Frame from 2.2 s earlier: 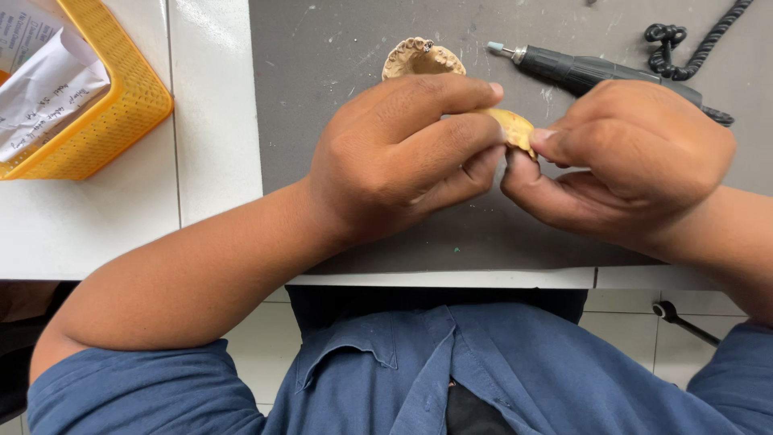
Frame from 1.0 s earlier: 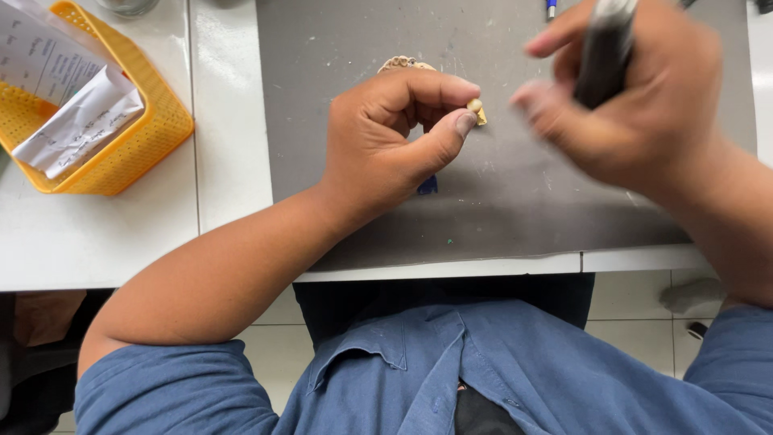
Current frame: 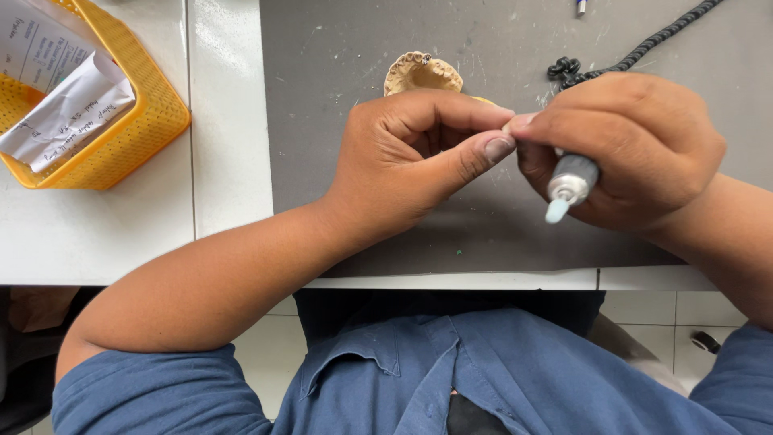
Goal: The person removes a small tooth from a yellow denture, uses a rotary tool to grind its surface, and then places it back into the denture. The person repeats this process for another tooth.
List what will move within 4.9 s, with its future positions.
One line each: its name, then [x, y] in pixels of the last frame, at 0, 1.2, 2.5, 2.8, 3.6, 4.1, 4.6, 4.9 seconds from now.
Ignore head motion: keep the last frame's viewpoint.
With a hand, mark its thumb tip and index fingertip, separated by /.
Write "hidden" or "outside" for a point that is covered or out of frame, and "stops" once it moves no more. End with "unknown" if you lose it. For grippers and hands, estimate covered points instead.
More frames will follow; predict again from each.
small tooth: [507, 128] [499, 159] [493, 165] [492, 167] [490, 164] [489, 165] [495, 172] [495, 173]
black rotary tool: [575, 176] [570, 134] [542, 154] [542, 152] [540, 148] [539, 151] [549, 154] [549, 149]
left hand: [494, 147]/[500, 130] [492, 176]/[481, 158] [489, 178]/[472, 170] [488, 178]/[471, 171] [486, 176]/[468, 168] [482, 175]/[465, 170] [485, 183]/[473, 169] [485, 181]/[477, 174]
right hand: [520, 132]/[525, 120] [512, 187]/[560, 136] [487, 210]/[548, 147] [486, 206]/[550, 144] [485, 202]/[550, 144] [485, 203]/[550, 145] [485, 210]/[554, 143] [485, 208]/[556, 141]

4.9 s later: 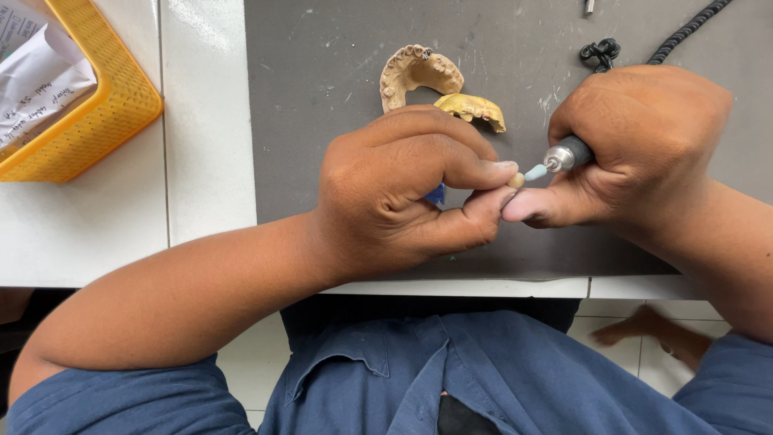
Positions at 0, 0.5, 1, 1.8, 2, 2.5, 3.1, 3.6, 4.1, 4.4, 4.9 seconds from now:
small tooth: [516, 180] [520, 188] [515, 181] [511, 176] [510, 175] [520, 191] [520, 196] [522, 180] [519, 175] [508, 173] [506, 170]
left hand: [503, 187]/[496, 180] [510, 194]/[500, 183] [505, 187]/[487, 186] [502, 185]/[484, 184] [503, 183]/[480, 185] [509, 199]/[494, 192] [509, 205]/[495, 194] [507, 195]/[497, 182] [498, 194]/[496, 184] [495, 190]/[478, 183] [495, 186]/[476, 185]
right hand: [493, 212]/[574, 140] [495, 218]/[570, 141] [494, 215]/[567, 143] [493, 207]/[569, 143] [492, 206]/[567, 144] [495, 224]/[574, 152] [493, 225]/[569, 152] [495, 211]/[574, 152] [498, 207]/[578, 141] [494, 203]/[568, 143] [488, 203]/[562, 150]

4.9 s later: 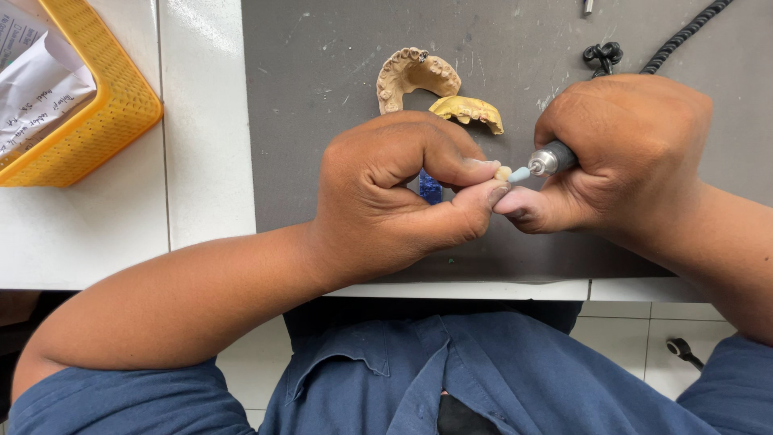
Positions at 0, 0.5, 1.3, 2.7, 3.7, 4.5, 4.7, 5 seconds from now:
small tooth: [502, 174] [502, 172] [508, 180] [516, 195] [506, 179] [512, 191] [511, 187] [509, 181]
black rotary tool: [556, 157] [554, 157] [568, 154] [558, 164] [555, 162] [555, 159] [555, 170] [568, 169]
left hand: [492, 190]/[473, 190] [494, 190]/[471, 189] [490, 198]/[482, 182] [501, 204]/[490, 198] [495, 193]/[480, 186] [495, 201]/[482, 194] [497, 198]/[483, 191] [495, 196]/[487, 182]
right hand: [486, 206]/[560, 153] [486, 203]/[560, 151] [494, 215]/[569, 146] [491, 227]/[559, 151] [489, 211]/[558, 151] [491, 224]/[559, 148] [489, 219]/[557, 152] [492, 211]/[562, 159]

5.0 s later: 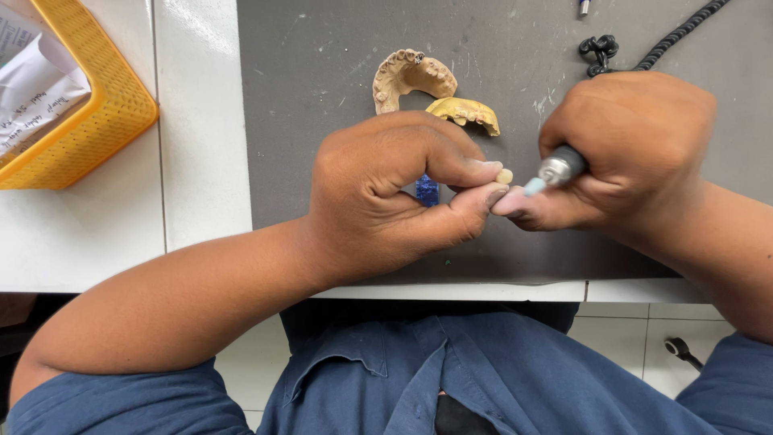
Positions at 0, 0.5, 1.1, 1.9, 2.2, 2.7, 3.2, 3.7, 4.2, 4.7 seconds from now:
yellow denture model: [464, 111] [464, 111] [464, 111] [464, 111] [464, 111] [464, 111] [487, 127] [494, 121] [474, 142] [486, 156]
small tooth: [504, 176] [507, 179] [507, 181] [507, 159] [504, 149] [554, 107] [556, 131] [595, 105] [531, 170] [517, 181]
black rotary tool: [564, 164] [604, 191] [604, 28] [591, 98] stops
left hand: [491, 191]/[482, 178] [499, 191]/[484, 179] [493, 203]/[478, 192] [496, 182]/[484, 168] [496, 171]/[478, 164] [477, 171]/[496, 125] [464, 151]/[463, 149] [475, 161]/[519, 121] [512, 212]/[531, 106] [506, 232]/[519, 122]
right hand: [489, 207]/[559, 155] [514, 175]/[525, 156] [600, 65]/[611, 41] [556, 154]/[554, 128] [529, 173]/[519, 156] [563, 115]/[561, 112] [557, 133]/[578, 127] [599, 114]/[602, 108] [551, 179]/[578, 128] [537, 183]/[559, 127]

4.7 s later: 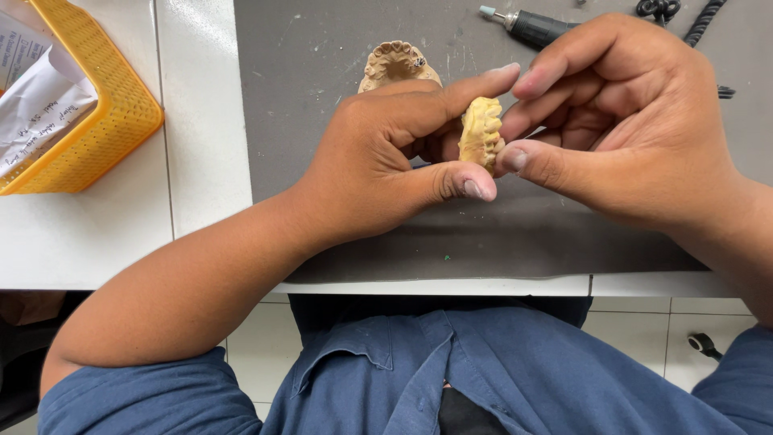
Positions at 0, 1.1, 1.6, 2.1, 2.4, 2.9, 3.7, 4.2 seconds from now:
yellow denture model: [481, 135] [489, 143] [499, 149] [495, 150] [494, 163] [493, 157] [498, 166] [497, 177]
small tooth: [499, 145] [504, 149] [508, 142] [491, 142] [489, 158] [492, 156] [492, 162] [491, 164]
left hand: [490, 196]/[495, 86] [469, 154]/[499, 101] [477, 175]/[476, 168] [460, 146]/[487, 145] [459, 154]/[485, 158] [460, 185]/[453, 179] [461, 181]/[459, 180] [462, 159]/[478, 166]
right hand: [518, 146]/[535, 87] [519, 161]/[525, 132] [527, 146]/[526, 140] [522, 157]/[519, 141] [515, 180]/[510, 149] [518, 173]/[508, 153] [529, 184]/[524, 162] [517, 186]/[512, 173]

